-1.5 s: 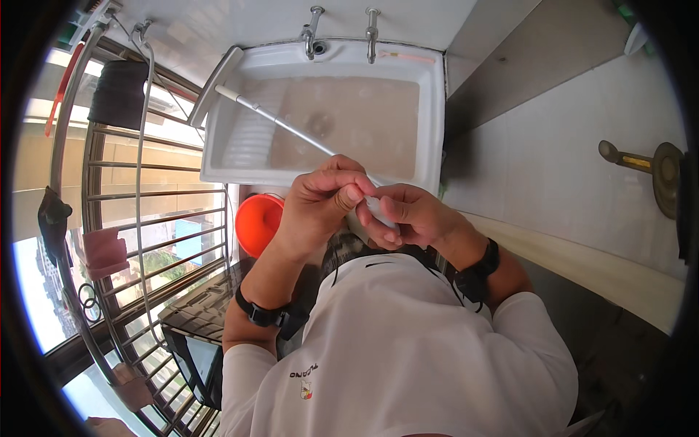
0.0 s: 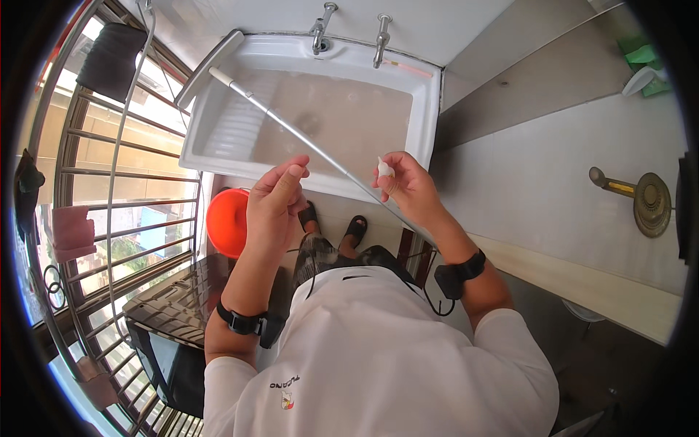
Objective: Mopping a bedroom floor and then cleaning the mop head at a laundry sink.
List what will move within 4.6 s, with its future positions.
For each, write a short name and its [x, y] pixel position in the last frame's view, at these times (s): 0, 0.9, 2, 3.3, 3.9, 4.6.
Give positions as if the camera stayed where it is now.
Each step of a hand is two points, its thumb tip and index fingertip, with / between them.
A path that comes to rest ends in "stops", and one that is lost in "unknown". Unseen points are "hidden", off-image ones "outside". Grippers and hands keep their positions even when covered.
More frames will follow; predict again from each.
small white squeeze tube with yellow and red label: [386, 172] [370, 180] stops
left hand: [295, 169]/[305, 161] [293, 213]/[299, 212] stops
right hand: [380, 180]/[380, 164] [370, 183]/[369, 175] stops

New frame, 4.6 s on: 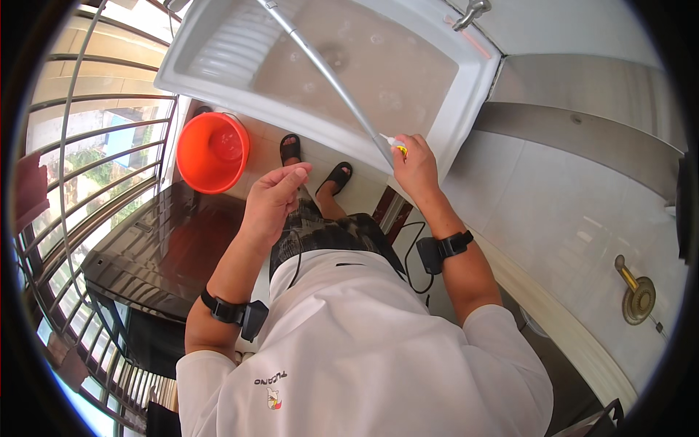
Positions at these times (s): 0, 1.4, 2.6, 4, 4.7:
small white squeeze tube with yellow and red label: [398, 145] [390, 152] [394, 151] [392, 152] [374, 159]
right hand: [395, 150]/[398, 141] [389, 156]/[392, 146] [392, 154]/[395, 144] [389, 155]/[392, 143] [368, 170]/[369, 148]

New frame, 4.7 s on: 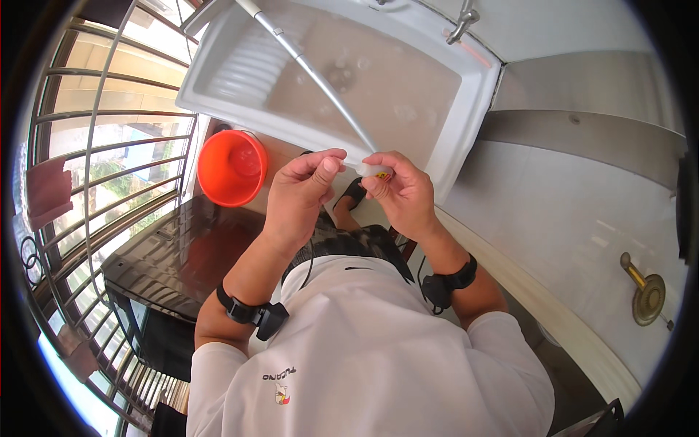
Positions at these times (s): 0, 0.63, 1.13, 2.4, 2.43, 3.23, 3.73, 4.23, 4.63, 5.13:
small white squeeze tube with yellow and red label: [371, 170] [381, 172] [394, 181] [380, 149] [389, 141] hidden hidden hidden hidden hidden
small white tube cap: hidden [352, 166] [376, 177] hidden hidden hidden hidden hidden hidden hidden
left hand: [329, 160]/[341, 155] [343, 166]/[348, 157] [367, 172]/[368, 163] [363, 138]/[370, 96] [372, 127]/[381, 84] unknown
right hand: [366, 180]/[367, 161] [380, 186]/[381, 164] [392, 189]/[397, 172] [388, 169]/[394, 140] [401, 160]/[411, 125] unknown

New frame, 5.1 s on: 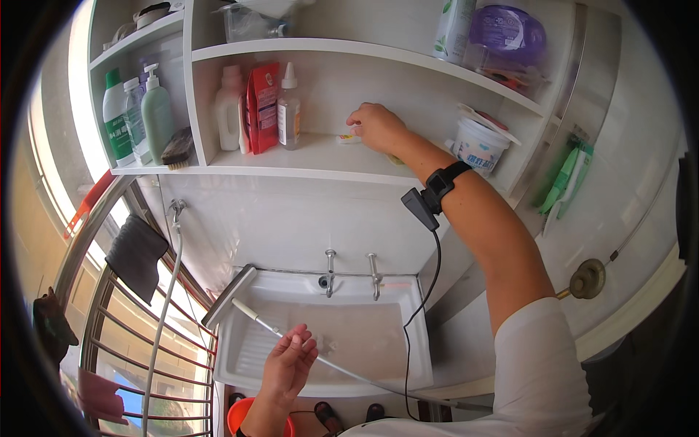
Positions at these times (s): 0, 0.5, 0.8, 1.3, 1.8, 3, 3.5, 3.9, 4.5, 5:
small white squeeze tube with yellow and red label: [348, 139] [378, 102] [407, 106] [400, 112] [391, 117] [372, 118] [367, 120] [367, 120] [373, 116] [394, 116]
small white tube cap: [382, 129] [388, 124] [409, 127] hidden hidden hidden hidden hidden hidden hidden
left hand: [293, 335]/[300, 328] [282, 342]/[290, 335] [290, 338]/[297, 333] [290, 339]/[296, 334] stops
right hand: [350, 132]/[350, 124] [368, 112]/[365, 95] [396, 108]/[401, 96] [395, 110]/[399, 99] [384, 119]/[389, 103] [372, 113]/[376, 103] [365, 114]/[370, 103] [364, 113]/[368, 102] [370, 109]/[367, 101] [392, 108]/[390, 102]

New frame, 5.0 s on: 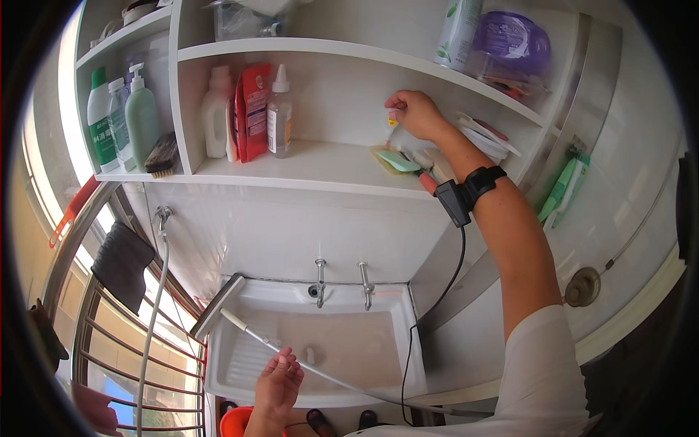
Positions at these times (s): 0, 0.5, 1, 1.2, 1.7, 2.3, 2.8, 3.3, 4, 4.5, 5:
small white squeeze tube with yellow and red label: [392, 122] [393, 125] [392, 125] [396, 126] [396, 128] [395, 127] [400, 128] [400, 128] [400, 130] [372, 142] [401, 131]
left hand: [280, 357]/[286, 351] [276, 361]/[282, 354] [275, 360]/[282, 354] [274, 361]/[280, 355] [278, 360]/[284, 354] [279, 361]/[285, 355] [278, 362]/[284, 356] [278, 364]/[284, 358] [277, 365]/[284, 359] [282, 366]/[288, 360] [274, 370]/[280, 364]
right hand: [390, 114]/[388, 107] [392, 117]/[391, 110] [391, 119]/[394, 111] [394, 118]/[399, 111] [395, 115]/[400, 110] [397, 116]/[399, 111] [399, 117]/[402, 113] [398, 118]/[399, 113] [408, 119]/[409, 117] [377, 129]/[379, 124] [396, 122]/[401, 127]

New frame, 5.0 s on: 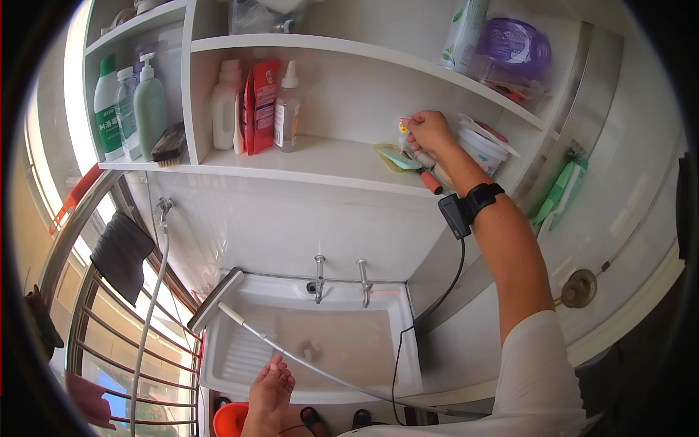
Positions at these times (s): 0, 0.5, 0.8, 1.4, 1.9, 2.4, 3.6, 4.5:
small white squeeze tube with yellow and red label: [403, 131] [410, 135] [410, 133] [403, 131] [399, 148] hidden hidden hidden
flat mop with long silver handle: [306, 365] [306, 365] [306, 365] [306, 365] [306, 365] [306, 365] [326, 381] [329, 381]
left hand: [272, 364]/[278, 358] [276, 363]/[282, 357] [274, 364]/[281, 359] [275, 364]/[282, 358] [275, 368]/[282, 363] [276, 368]/[277, 366] [331, 383]/[326, 376] [331, 383]/[325, 375]
right hand: [399, 122]/[403, 127] [412, 123]/[418, 131] [413, 123]/[418, 129] [407, 123]/[412, 123] [405, 125]/[416, 123] [421, 395]/[418, 394] [412, 409]/[418, 410] [409, 409]/[416, 410]

